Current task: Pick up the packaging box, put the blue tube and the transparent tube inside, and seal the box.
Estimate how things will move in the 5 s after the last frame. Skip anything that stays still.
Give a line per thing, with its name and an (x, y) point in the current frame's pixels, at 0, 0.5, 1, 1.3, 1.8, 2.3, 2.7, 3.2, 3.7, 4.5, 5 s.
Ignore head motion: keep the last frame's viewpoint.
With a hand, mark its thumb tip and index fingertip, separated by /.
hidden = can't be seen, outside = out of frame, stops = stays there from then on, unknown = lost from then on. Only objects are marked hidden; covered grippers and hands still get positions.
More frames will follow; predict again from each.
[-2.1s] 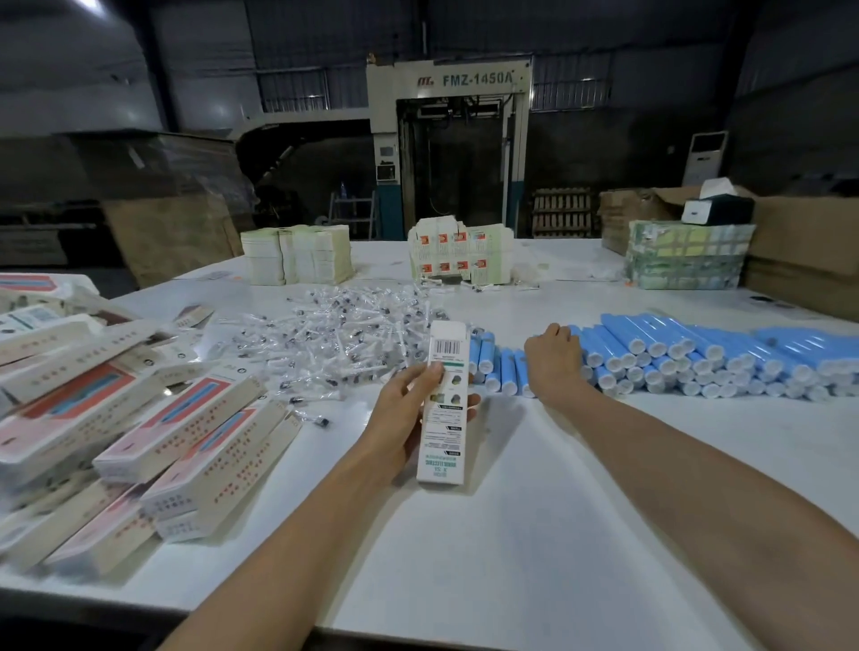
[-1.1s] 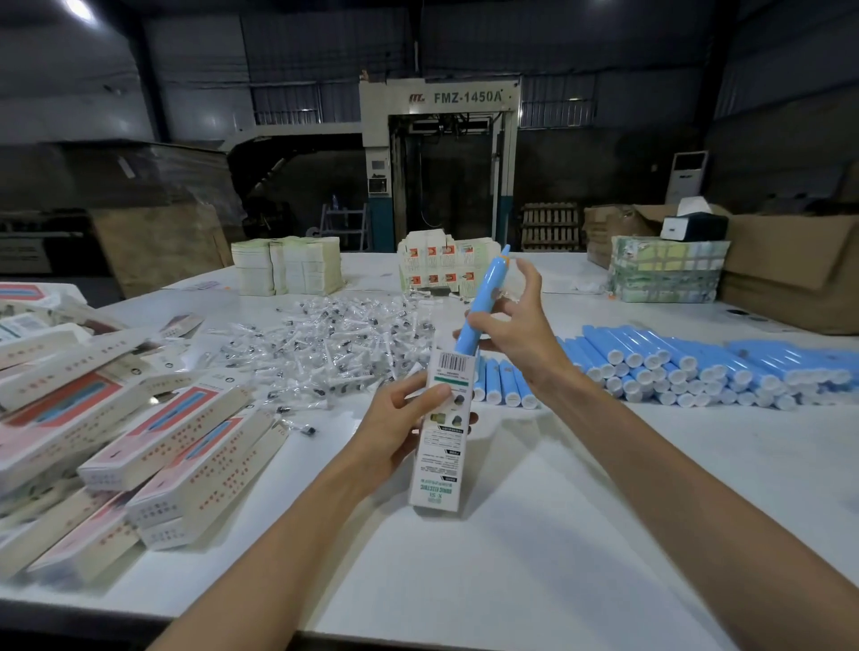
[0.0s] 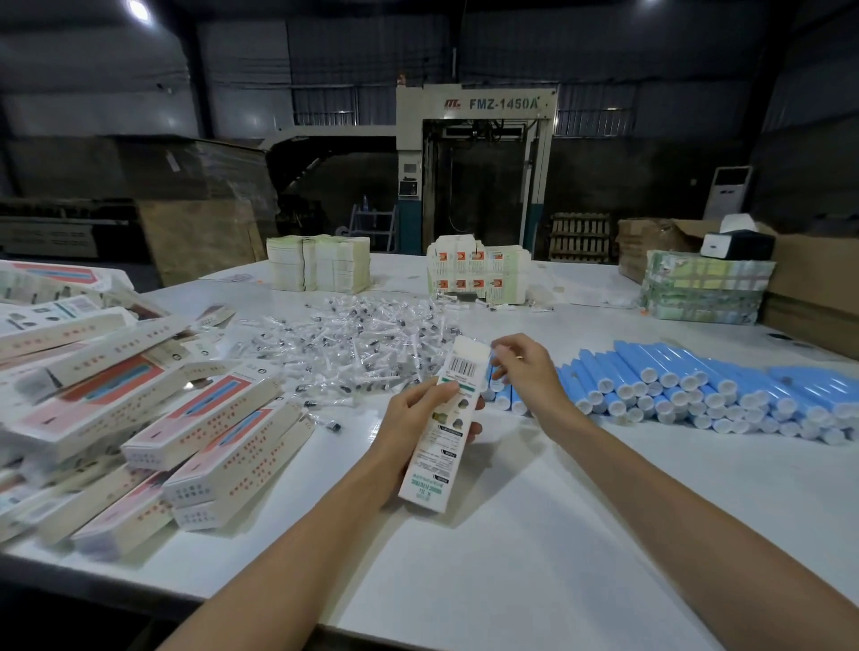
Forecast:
white printed packaging box: (446, 427) (437, 421) (445, 416) (456, 423) (459, 429) (458, 432) (462, 423) (470, 442) (478, 445) (477, 454) (475, 454)
wrapped transparent tube: hidden hidden hidden (517, 315) (476, 318) hidden hidden hidden hidden hidden hidden
left hand: (460, 385)/(470, 385) (457, 384)/(473, 392) (461, 385)/(469, 383) (471, 392)/(469, 379) (476, 393)/(474, 381) (466, 389)/(467, 378) (467, 384)/(437, 334) (471, 392)/(466, 360) (482, 397)/(477, 359) (485, 403)/(472, 363) (487, 403)/(470, 350)

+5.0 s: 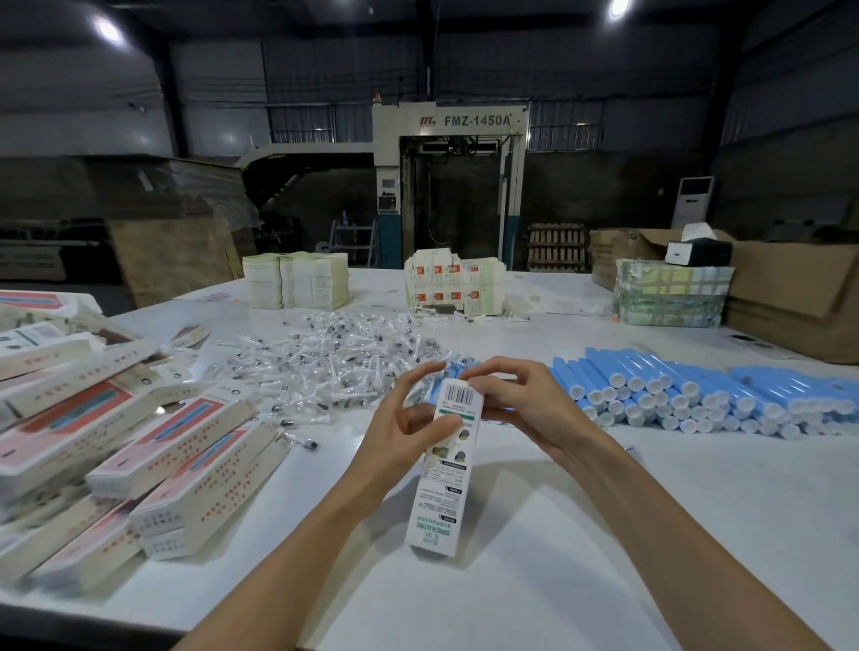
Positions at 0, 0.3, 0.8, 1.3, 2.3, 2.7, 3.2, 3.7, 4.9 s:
white printed packaging box: (446, 466) (443, 453) (444, 461) (444, 434) outside outside outside outside hidden
left hand: (458, 415)/(441, 364) (448, 403)/(438, 362) (445, 409)/(437, 375) (427, 399)/(410, 370) (446, 453)/(475, 452) (445, 456)/(479, 457) (442, 457)/(472, 459) (463, 459)/(472, 460) (238, 416)/(192, 413)
right hand: (471, 380)/(461, 380) (460, 384)/(450, 368) (457, 389)/(451, 382) (444, 393)/(427, 393) (853, 433)/outside outside outside outside (471, 421)/(457, 423)

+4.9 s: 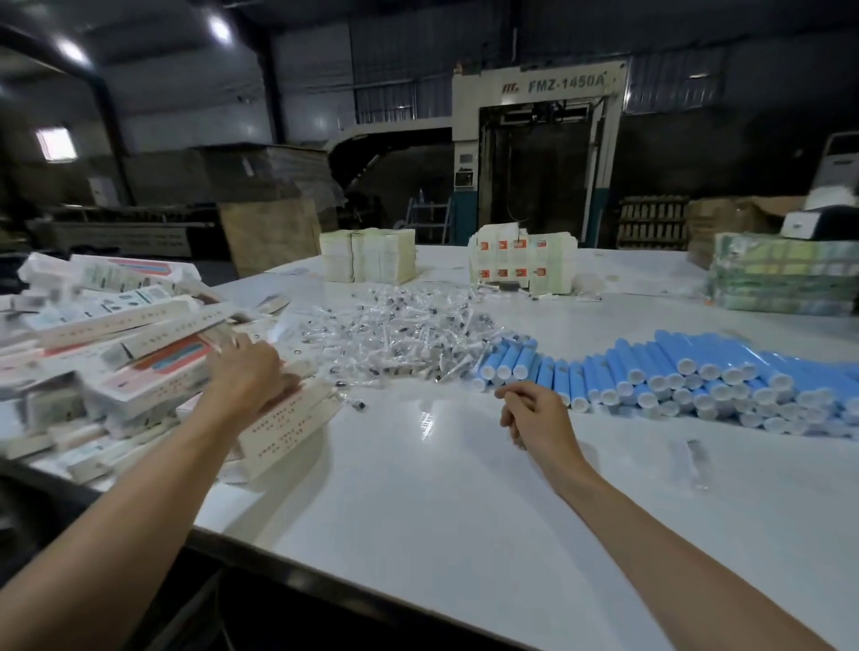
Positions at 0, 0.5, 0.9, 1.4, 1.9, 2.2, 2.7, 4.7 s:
white printed packaging box: (248, 389) (372, 291) (450, 392) (446, 393) (456, 391) (457, 392) (464, 400) (420, 369)
blue tube: hidden hidden (579, 367) (591, 366) (584, 343) (581, 269) (546, 272) hidden
left hand: (296, 373)/(259, 367) (381, 285)/(375, 296) (438, 353)/(468, 367) (442, 362)/(467, 368) (468, 365)/(483, 368) (472, 362)/(485, 361) (478, 374)/(492, 370) (449, 346)/(472, 353)
right hand: (511, 396)/(495, 397) (509, 398)/(494, 400) (586, 370)/(590, 362) (599, 406)/(603, 380) (594, 368)/(585, 380) (579, 289)/(559, 286) (520, 278)/(553, 263) (444, 363)/(440, 364)

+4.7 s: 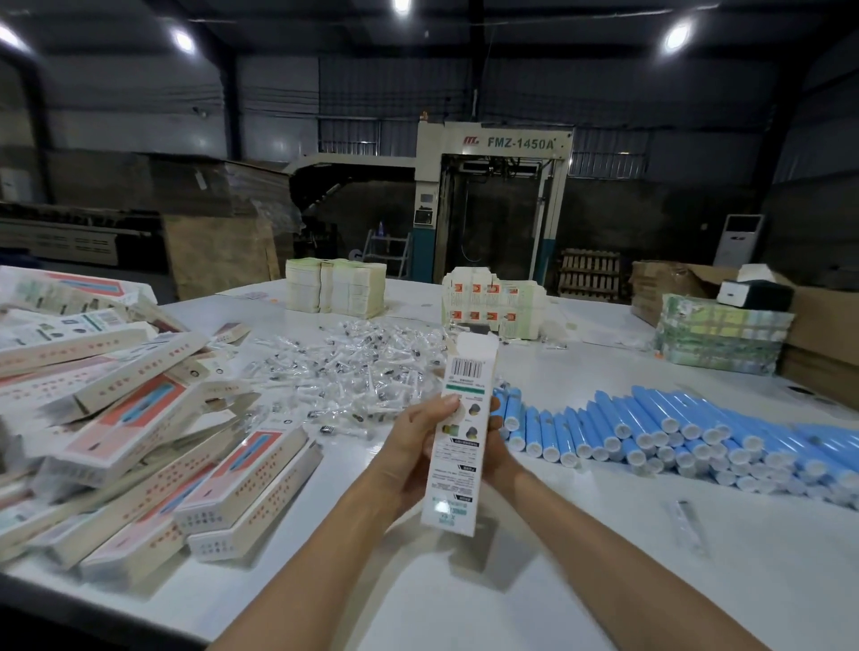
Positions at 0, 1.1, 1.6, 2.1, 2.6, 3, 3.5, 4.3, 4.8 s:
white printed packaging box: (460, 436) (508, 470) (504, 472) (516, 481) (526, 508) (529, 519) (525, 509) stops
left hand: (472, 404)/(482, 408) (502, 437)/(494, 406) (498, 433)/(489, 406) (510, 436)/(493, 382) (518, 456)/(515, 409) (523, 458)/(518, 414) (516, 453)/(499, 403) (518, 458)/(506, 402) (511, 453)/(501, 411)
right hand: (446, 415)/(445, 417) (490, 377)/(494, 355) (520, 401)/(525, 377) (519, 420)/(510, 397) (545, 401)/(542, 400) (540, 409)/(534, 410) (531, 400)/(525, 408) (528, 415)/(522, 419) (520, 425)/(513, 415)

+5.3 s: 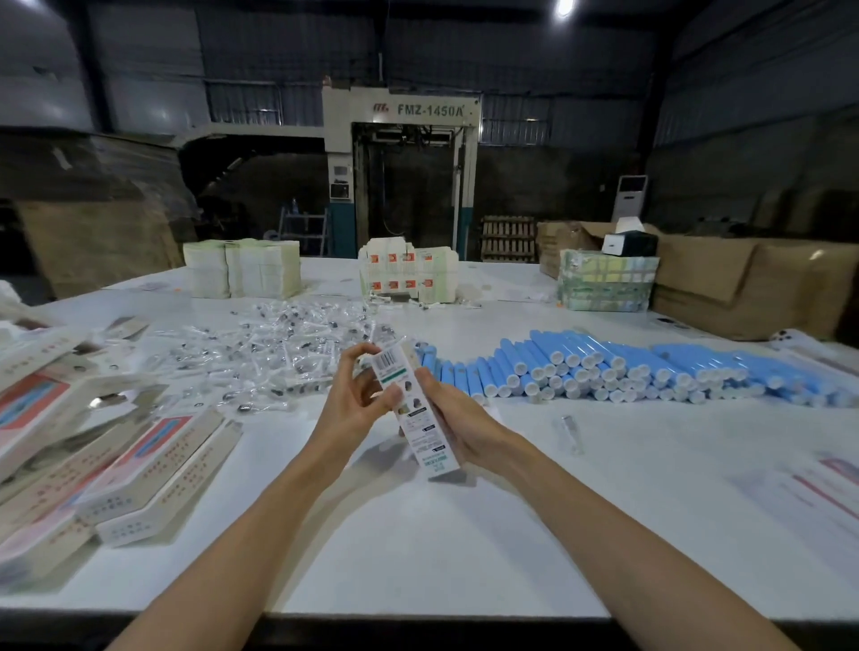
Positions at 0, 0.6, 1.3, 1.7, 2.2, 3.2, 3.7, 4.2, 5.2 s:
white printed packaging box: (417, 409) (670, 379) outside outside hidden hidden hidden hidden hidden
white printed packaging box: (150, 464) (150, 464) (150, 464) (150, 464) (150, 464) (281, 363) (374, 407) (368, 416) (394, 421)
blue tube: hidden hidden hidden hidden (476, 377) (476, 377) (476, 377) (477, 384) (438, 310)
left hand: (402, 389)/(382, 355) (410, 425)/(423, 398) (406, 431)/(424, 420) (402, 435)/(419, 428) (381, 424)/(391, 419) (282, 337)/(265, 361) (353, 377)/(379, 381) (356, 389)/(381, 387) (405, 386)/(408, 374)
right hand: (415, 365)/(391, 381) (662, 384)/(671, 366) (851, 469)/outside (580, 391)/(586, 416) (447, 407)/(439, 419) (445, 408)/(435, 419) (482, 396)/(475, 382) (480, 385)/(488, 393) (426, 316)/(453, 295)

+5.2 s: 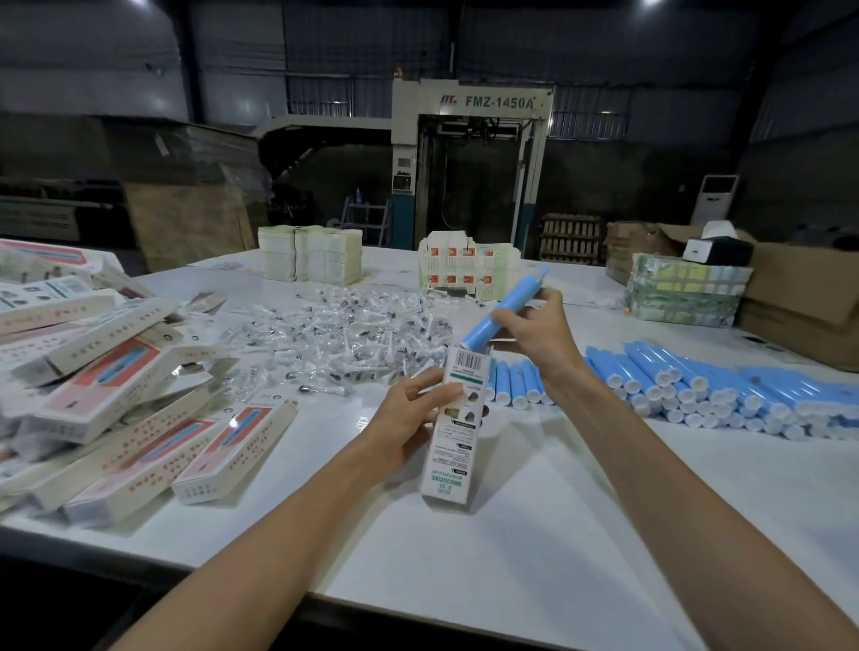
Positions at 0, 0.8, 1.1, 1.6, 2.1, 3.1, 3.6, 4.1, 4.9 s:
white printed packaging box: (456, 423) (447, 419) (446, 419) (453, 418) (454, 423) (468, 415) (474, 435) (479, 451) (478, 451)
wrapped transparent tube: hidden hidden hidden (549, 350) (472, 312) hidden hidden hidden hidden
left hand: (466, 386)/(468, 374) (455, 383)/(461, 376) (458, 382)/(463, 376) (462, 385)/(467, 370) (463, 387)/(473, 370) (462, 383)/(445, 333) (467, 392)/(461, 354) (479, 401)/(476, 364) (478, 404)/(460, 361)
right hand: (492, 315)/(521, 295) (510, 359)/(510, 349) (630, 441)/(639, 427) (546, 345)/(562, 331) (473, 305)/(490, 290) (469, 374)/(477, 337) (476, 376)/(470, 370) (499, 366)/(498, 364) (494, 365)/(493, 371)

